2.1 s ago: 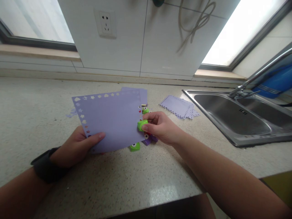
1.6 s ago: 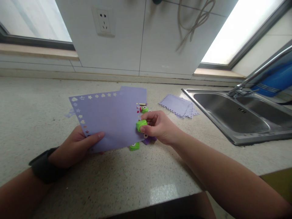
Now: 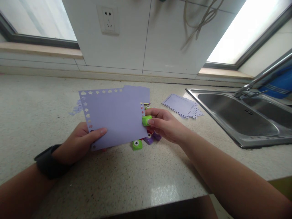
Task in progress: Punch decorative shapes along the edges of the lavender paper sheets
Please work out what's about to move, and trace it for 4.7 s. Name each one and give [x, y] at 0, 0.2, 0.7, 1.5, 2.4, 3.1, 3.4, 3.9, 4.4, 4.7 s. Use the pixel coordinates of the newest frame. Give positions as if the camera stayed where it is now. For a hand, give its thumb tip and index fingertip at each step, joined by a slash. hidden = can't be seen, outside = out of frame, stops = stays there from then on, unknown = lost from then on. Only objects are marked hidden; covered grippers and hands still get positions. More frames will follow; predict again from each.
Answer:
right hand: [145, 122]/[142, 118] [148, 119]/[145, 116] [149, 116]/[143, 113] [148, 116]/[144, 115] [145, 125]/[141, 121] [145, 125]/[141, 122] [145, 126]/[142, 123] stops

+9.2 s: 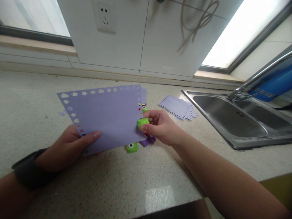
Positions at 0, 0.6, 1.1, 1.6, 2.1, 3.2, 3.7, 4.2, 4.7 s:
right hand: [139, 131]/[140, 124] [138, 136]/[143, 125] [137, 137]/[143, 125] [140, 124]/[139, 120] [144, 119]/[141, 117] [145, 120]/[142, 119] [142, 122]/[141, 119] stops

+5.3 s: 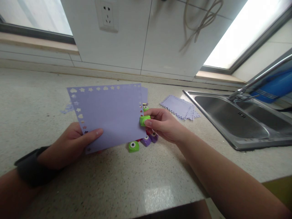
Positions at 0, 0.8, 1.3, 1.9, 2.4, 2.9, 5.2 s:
lavender paper sheet with punched edges: [111, 117] [111, 118] [112, 119] [110, 119] [110, 112] [99, 99] [127, 128]
green craft punch: [145, 120] [145, 123] [149, 126] [147, 124] [149, 109] [149, 111] hidden
left hand: [103, 131]/[109, 130] [104, 131]/[110, 130] [105, 134]/[109, 137] [106, 133]/[106, 140] [110, 129]/[106, 139] [107, 120]/[103, 134] unknown
right hand: [143, 123]/[142, 120] [142, 128]/[142, 123] [142, 134]/[148, 126] [141, 133]/[148, 123] [150, 108]/[149, 110] [145, 111]/[144, 110] [147, 110]/[143, 114]

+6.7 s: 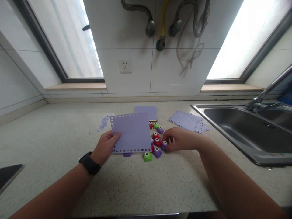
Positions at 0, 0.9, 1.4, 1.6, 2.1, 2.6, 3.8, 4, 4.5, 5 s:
lavender paper sheet with punched edges: [131, 133] [133, 134] [135, 137] [134, 138] [134, 138] [134, 139] [137, 126] [130, 130] [115, 134] [119, 132]
purple craft punch: [164, 145] [163, 121] [163, 124] [163, 124] [163, 125] [162, 127] [165, 120] [161, 123] [159, 133] [157, 132]
left hand: [123, 132]/[125, 133] [123, 132]/[124, 132] [122, 134]/[124, 133] [122, 134]/[125, 133] [122, 134]/[125, 133] [122, 135]/[126, 132] [127, 147]/[128, 153] [132, 146]/[128, 158] [121, 143]/[124, 138] unknown
right hand: [167, 148]/[165, 146] [162, 127]/[163, 118] [160, 133]/[163, 119] [160, 132]/[163, 120] [159, 131]/[162, 123] [158, 135]/[160, 123] [161, 122]/[166, 117] [156, 129]/[163, 121] [154, 142]/[160, 129] [153, 142]/[157, 127]

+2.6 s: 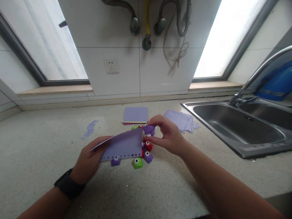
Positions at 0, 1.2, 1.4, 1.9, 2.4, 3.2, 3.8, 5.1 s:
lavender paper sheet with punched edges: [122, 145] [123, 131] [118, 135] [101, 141] [105, 139] [111, 135] [115, 138] [115, 139]
purple craft punch: [149, 130] [153, 123] [149, 126] [145, 138] [144, 137] [140, 137] stops
left hand: [109, 142]/[113, 138] [112, 156]/[115, 162] [119, 153]/[115, 167] [108, 151]/[112, 144] unknown
right hand: [146, 139]/[148, 126] [149, 124]/[155, 118] [143, 132]/[151, 123] [141, 148]/[146, 133] [140, 148]/[144, 131] [139, 141]/[140, 134] [141, 140]/[139, 134] [140, 136]/[139, 136]

